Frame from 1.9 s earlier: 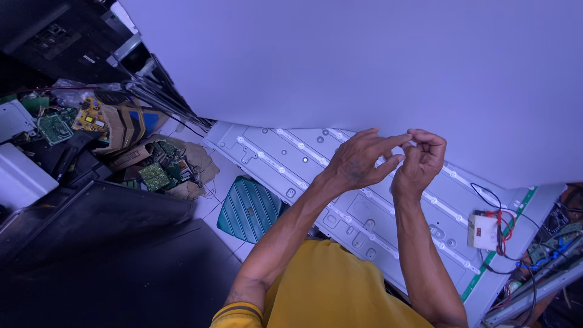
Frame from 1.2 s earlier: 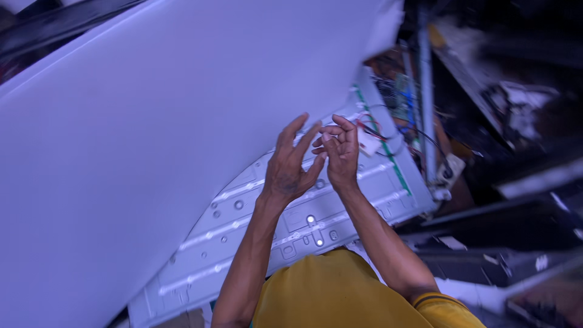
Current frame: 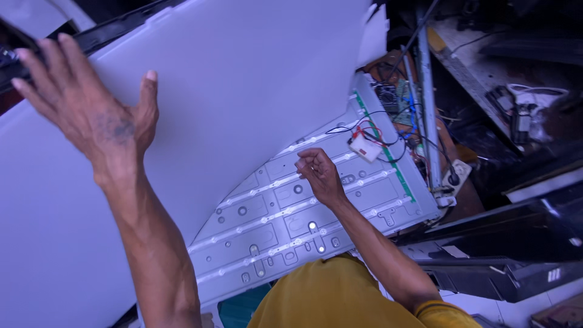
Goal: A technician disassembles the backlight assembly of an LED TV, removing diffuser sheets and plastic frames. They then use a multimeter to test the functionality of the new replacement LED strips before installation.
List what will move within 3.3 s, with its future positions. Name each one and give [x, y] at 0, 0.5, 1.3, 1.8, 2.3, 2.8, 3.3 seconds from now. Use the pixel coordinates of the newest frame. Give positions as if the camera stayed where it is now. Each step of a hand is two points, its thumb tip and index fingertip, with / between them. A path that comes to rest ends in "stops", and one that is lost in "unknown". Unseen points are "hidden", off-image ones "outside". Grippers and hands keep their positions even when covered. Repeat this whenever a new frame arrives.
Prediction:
large white diffuser sheets: [191, 128] [225, 158] [230, 208] [236, 211] [217, 219] [214, 212] [238, 217]
black plastic frame: [109, 32] [166, 33] [239, 157] [267, 171] [265, 162] [217, 48] [246, 10]
left hand: [154, 71]/[63, 39] [202, 151]/[172, 157] [244, 219]/[234, 226] [249, 231]/[240, 229] [254, 228]/[253, 232] [259, 223]/[249, 224] [273, 233]/[269, 233]
right hand: [300, 169]/[300, 161] [276, 153]/[281, 140] [349, 130]/[344, 81] [331, 152]/[335, 124] [347, 139]/[352, 135] [321, 56]/[354, 15] [324, 31]/outside

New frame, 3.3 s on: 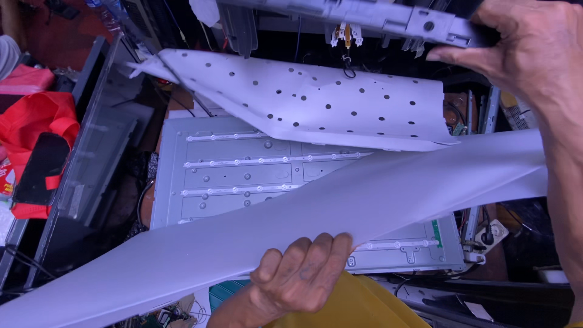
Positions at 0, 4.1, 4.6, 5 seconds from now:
large white diffuser sheets: [314, 214] hidden [366, 182] [301, 168]
black plastic frame: [364, 16] [406, 29] [382, 6] [319, 77]
right hand: [436, 58]/[476, 32] [411, 52]/[447, 34] [418, 52]/[472, 29] unknown

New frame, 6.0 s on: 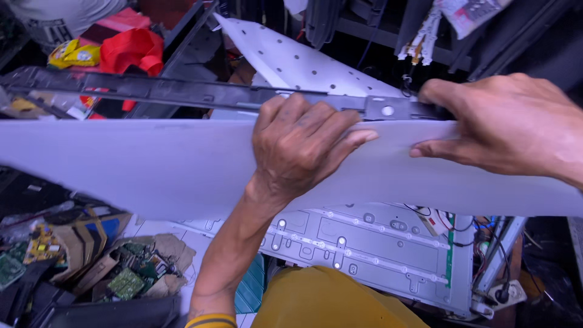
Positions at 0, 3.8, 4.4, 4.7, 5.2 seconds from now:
large white diffuser sheets: [301, 169] outside outside outside outside
black plastic frame: [319, 102] outside outside outside outside
left hand: [380, 133]/[353, 120] outside/[184, 303] outside outside outside
right hand: [416, 157]/[438, 117] outside outside outside outside

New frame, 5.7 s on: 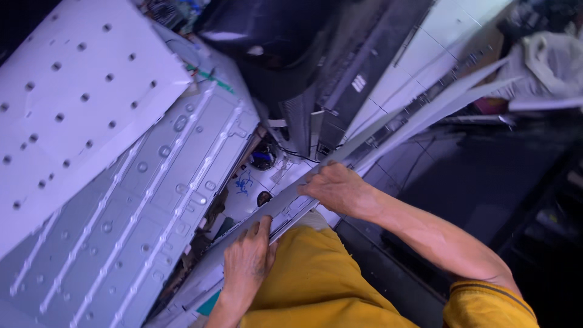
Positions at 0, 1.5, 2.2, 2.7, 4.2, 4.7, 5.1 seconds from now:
large white diffuser sheets: [305, 191] [441, 67] [403, 79] [388, 79] [375, 100] [385, 104] [384, 98]
black plastic frame: [310, 187] [416, 79] [401, 77] [394, 80] [380, 102] [389, 109] [378, 102]
left hand: [276, 249]/[265, 234] [403, 110]/[398, 100] [386, 110]/[382, 103] [379, 116]/[373, 109] [358, 154]/[355, 138] [363, 153]/[364, 140] [360, 147]/[358, 125]
right hand: [328, 189]/[311, 197] [416, 79]/[417, 82] [399, 82]/[397, 84] [385, 93]/[383, 92] [362, 120]/[380, 112] [374, 124]/[383, 125] [365, 117]/[375, 113]

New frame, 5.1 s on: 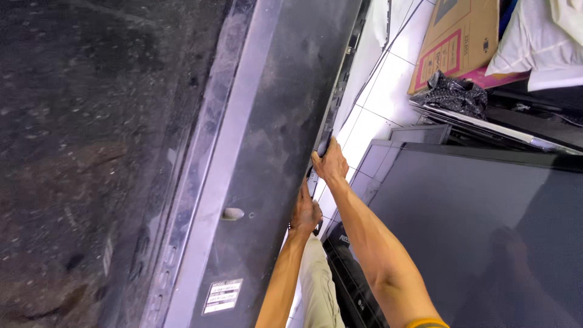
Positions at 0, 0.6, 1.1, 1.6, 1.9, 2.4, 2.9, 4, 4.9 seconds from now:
left hand: [317, 203]/[305, 175] [320, 254]/[306, 218] outside outside outside outside outside outside outside
right hand: [314, 157]/[330, 142] [301, 200]/[320, 186] outside outside outside outside outside unknown

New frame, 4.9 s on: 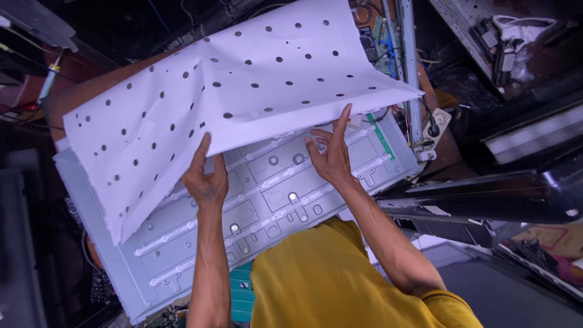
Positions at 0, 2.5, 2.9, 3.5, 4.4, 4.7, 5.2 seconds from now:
white perforated reflector sheet: [232, 96] [399, 39] [393, 57] [251, 17] [247, 105] [285, 70] [279, 53]
left hand: [217, 154]/[210, 140] [405, 164]/[387, 32] outside outside/[56, 19] [203, 137]/[202, 147] [227, 106]/[223, 111] [225, 56]/[219, 39]

